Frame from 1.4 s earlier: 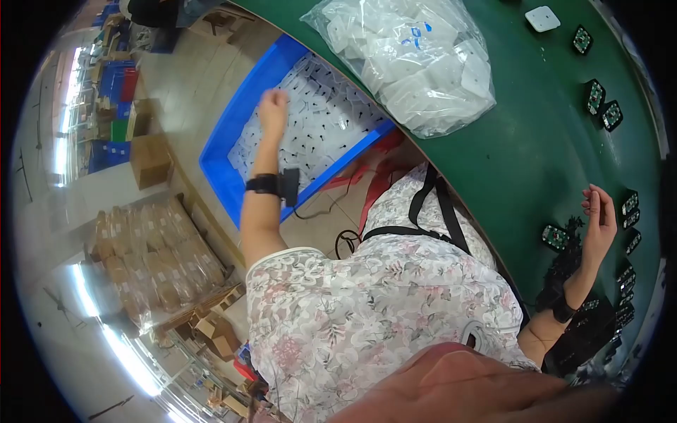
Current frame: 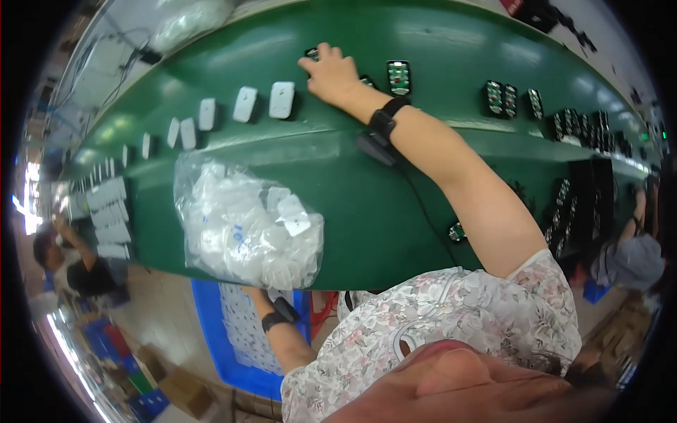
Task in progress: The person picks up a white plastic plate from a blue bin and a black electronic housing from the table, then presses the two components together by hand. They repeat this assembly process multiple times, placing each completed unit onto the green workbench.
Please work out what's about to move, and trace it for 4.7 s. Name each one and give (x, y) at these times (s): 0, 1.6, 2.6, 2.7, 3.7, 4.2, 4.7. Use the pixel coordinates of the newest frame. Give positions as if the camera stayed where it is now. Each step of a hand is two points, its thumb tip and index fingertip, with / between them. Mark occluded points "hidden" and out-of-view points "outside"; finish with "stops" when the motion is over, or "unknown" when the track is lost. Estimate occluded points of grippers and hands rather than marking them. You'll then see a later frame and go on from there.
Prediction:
black electronic housing: (315, 56) (436, 146) (449, 155) (446, 156) (423, 182) (418, 168) (325, 88)
black electronic housing: (366, 82) (366, 82) (366, 82) (366, 82) (366, 82) (366, 82) (449, 104)
white plastic plate: hidden (375, 196) (429, 185) (427, 182) (422, 175) (419, 171) (325, 87)
left hand: (248, 271)/(244, 267) (371, 211)/(352, 194) (410, 199)/(422, 174) (410, 196)/(419, 170) (408, 194)/(417, 170) (406, 168)/(400, 160) (317, 76)/(323, 85)
right hand: (311, 81)/(304, 63) (436, 145)/(422, 123) (454, 162)/(450, 139) (452, 165)/(448, 142) (434, 178)/(423, 158) (424, 167)/(414, 144) (444, 102)/(456, 79)

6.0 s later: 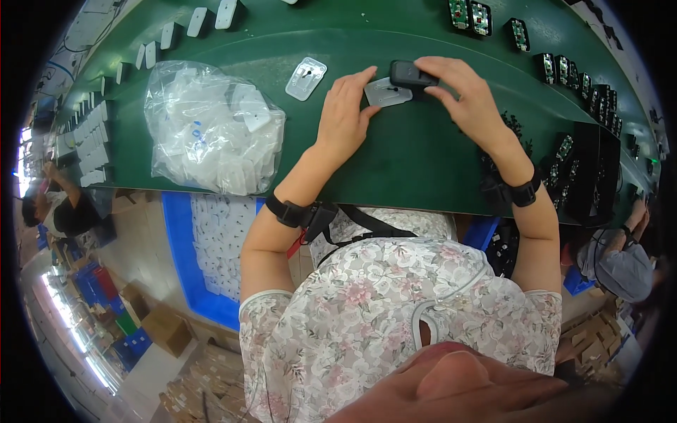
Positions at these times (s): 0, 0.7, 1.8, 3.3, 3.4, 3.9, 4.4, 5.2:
black electronic housing: (413, 74) (397, 101) (399, 52) hidden hidden hidden outside outside
black electronic housing: (459, 13) (459, 13) (459, 13) (386, 89) (389, 92) (387, 93) (396, 70) (375, 15)
white plastic plate: (387, 92) hidden (401, 57) hidden hidden hidden outside outside
white plastic plate: (306, 78) (306, 78) (306, 78) hidden hidden hidden (392, 81) (369, 11)
left hand: (370, 105)/(375, 69) (378, 130)/(388, 97) (384, 52)/(380, 47) (356, 105)/(376, 76) (356, 106)/(380, 81) (372, 117)/(380, 85) (379, 83)/(374, 73) (350, 16)/(346, 25)
right hand: (435, 86)/(424, 61) (424, 104)/(398, 88) (413, 55)/(407, 29) (405, 104)/(391, 77) (406, 107)/(392, 80) (407, 106)/(391, 83) (394, 78)/(392, 51) (399, 43)/(410, 20)

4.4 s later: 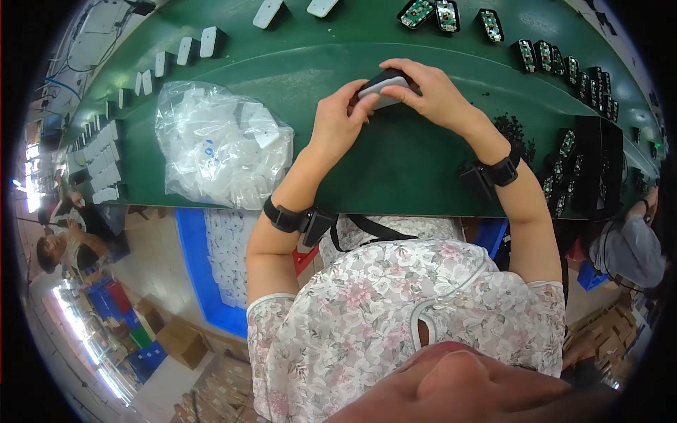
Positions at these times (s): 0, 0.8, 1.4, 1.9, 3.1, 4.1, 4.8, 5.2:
black electronic housing: (385, 81) (368, 28) (335, 17) stops
black electronic housing: (416, 13) (416, 13) (416, 13) (416, 13) (416, 13) (416, 13) (400, 10) (450, 66)
white plastic plate: (383, 92) (362, 25) (333, 15) stops
left hand: (374, 94)/(368, 85) (340, 31)/(338, 40) (321, 38)/(308, 39) (234, 222)/(242, 223) (276, 191)/(270, 192) (302, 132)/(299, 130) (334, 96)/(317, 87) (382, 96)/(356, 80)
right hand: (387, 88)/(383, 61) (388, 54)/(397, 29) (497, 131)/(510, 117) (519, 112)/(527, 103) (505, 84)/(507, 78) (503, 76)/(506, 73) (409, 27)/(401, 1) (451, 45)/(443, 47)

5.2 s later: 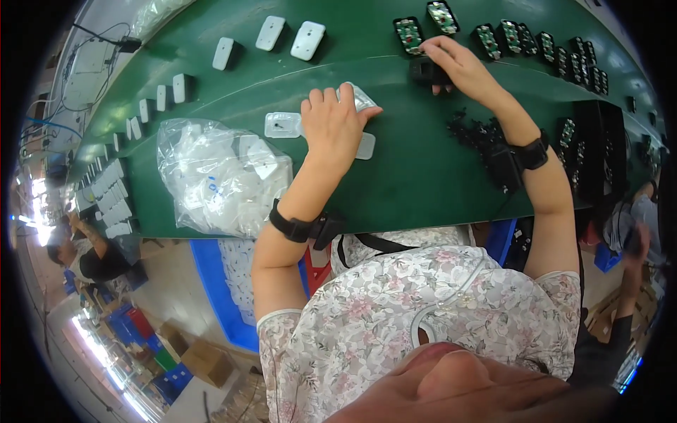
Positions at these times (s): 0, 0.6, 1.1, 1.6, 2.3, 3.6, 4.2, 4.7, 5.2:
black electronic housing: (429, 71) (425, 75) (394, 96) (407, 96) (392, 99) (374, 100) (331, 35) (301, 50) (301, 50)
white plastic plate: (360, 100) (392, 94) hidden hidden hidden (377, 106) (329, 34) (298, 49) (298, 49)
white plastic plate: (284, 125) (284, 125) (284, 125) (284, 125) (284, 125) (284, 125) (284, 125) (284, 125) (295, 113)
left hand: (369, 110)/(341, 98) (376, 106)/(385, 74) (354, 113)/(383, 86) (375, 122)/(399, 91) (351, 114)/(384, 88) (372, 105)/(362, 91) (334, 35)/(319, 45) (342, 72)/(322, 76) (307, 121)/(290, 111)
right hand: (428, 48)/(422, 51) (436, 78)/(425, 58) (409, 101)/(396, 81) (429, 107)/(410, 88) (411, 105)/(397, 86) (389, 101)/(378, 77) (421, 56)/(412, 42) (453, 118)/(453, 95) (469, 106)/(476, 101)

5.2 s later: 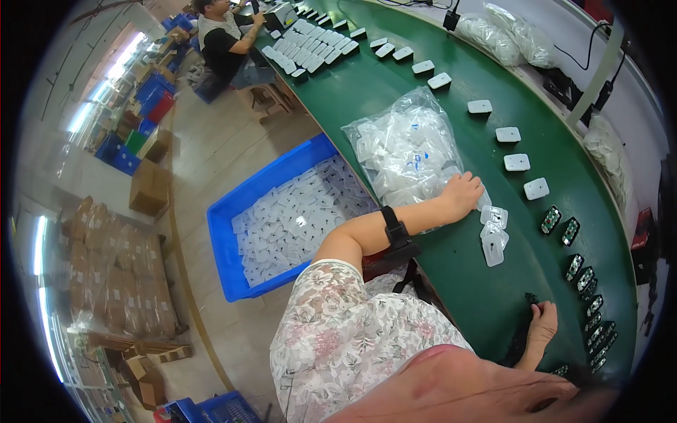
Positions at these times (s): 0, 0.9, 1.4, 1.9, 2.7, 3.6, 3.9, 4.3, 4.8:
black electronic housing: (550, 220) (550, 220) (550, 220) (546, 219) (537, 266) (530, 251) (530, 251) (539, 263) (544, 264)
white plastic plate: (479, 197) (476, 199) (480, 202) (484, 200) (474, 186) (475, 188) (478, 190) (479, 181) (528, 256)
left hand: (472, 208)/(476, 191) (465, 202)/(478, 187) (469, 202)/(481, 188) (471, 194)/(481, 182) (463, 193)/(476, 171) (460, 175)/(478, 171) (461, 181)/(482, 176) (465, 182)/(477, 169) (510, 255)/(530, 243)
right hand: (534, 306)/(540, 307) (534, 313)/(542, 309) (545, 312)/(549, 313) (550, 215)/(561, 205) (537, 277)/(550, 259) (530, 262)/(543, 245) (530, 259)/(542, 245) (539, 269)/(551, 258) (544, 273)/(558, 260)

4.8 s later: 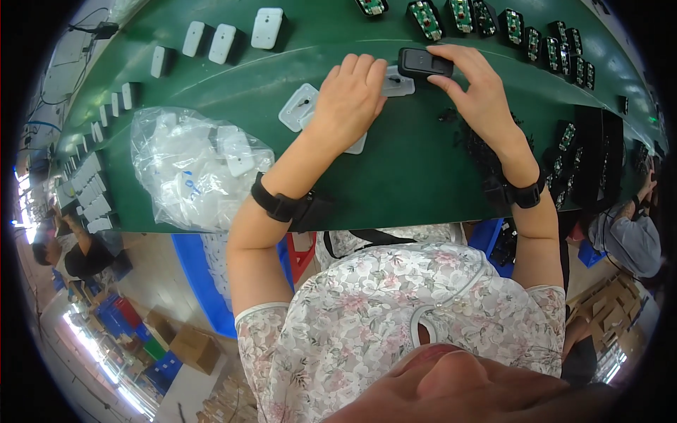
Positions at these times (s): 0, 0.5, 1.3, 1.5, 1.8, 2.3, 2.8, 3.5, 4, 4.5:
black electronic housing: (425, 63) (393, 84) (394, 86) (396, 90) (408, 88) (387, 70) (369, 78) (305, 18) (285, 25) (285, 25)
black electronic housing: (371, 5) (371, 5) (371, 5) (371, 5) (371, 5) (371, 5) (371, 5) outside (415, 73) (419, 77)
white plastic plate: (395, 81) hidden hidden hidden hidden (395, 80) (371, 85) (302, 17) (281, 24) (281, 24)
white plastic plate: (353, 141) (353, 141) (353, 141) (353, 141) (353, 141) (353, 141) (353, 141) (353, 141) (353, 141) (349, 125)
left hand: (378, 98)/(381, 65) (346, 103)/(380, 74) (346, 115)/(386, 87) (363, 123)/(392, 93) (374, 123)/(398, 89) (383, 79)/(372, 67) (361, 83)/(354, 72) (308, 20)/(289, 26) (301, 47)/(273, 37) (350, 145)/(363, 122)
right hand: (437, 74)/(436, 46) (406, 93)/(398, 67) (414, 108)/(399, 79) (420, 113)/(404, 81) (429, 113)/(411, 81) (409, 70)/(396, 42) (380, 76)/(368, 45) outside (421, 78)/(418, 49) (427, 84)/(420, 60)

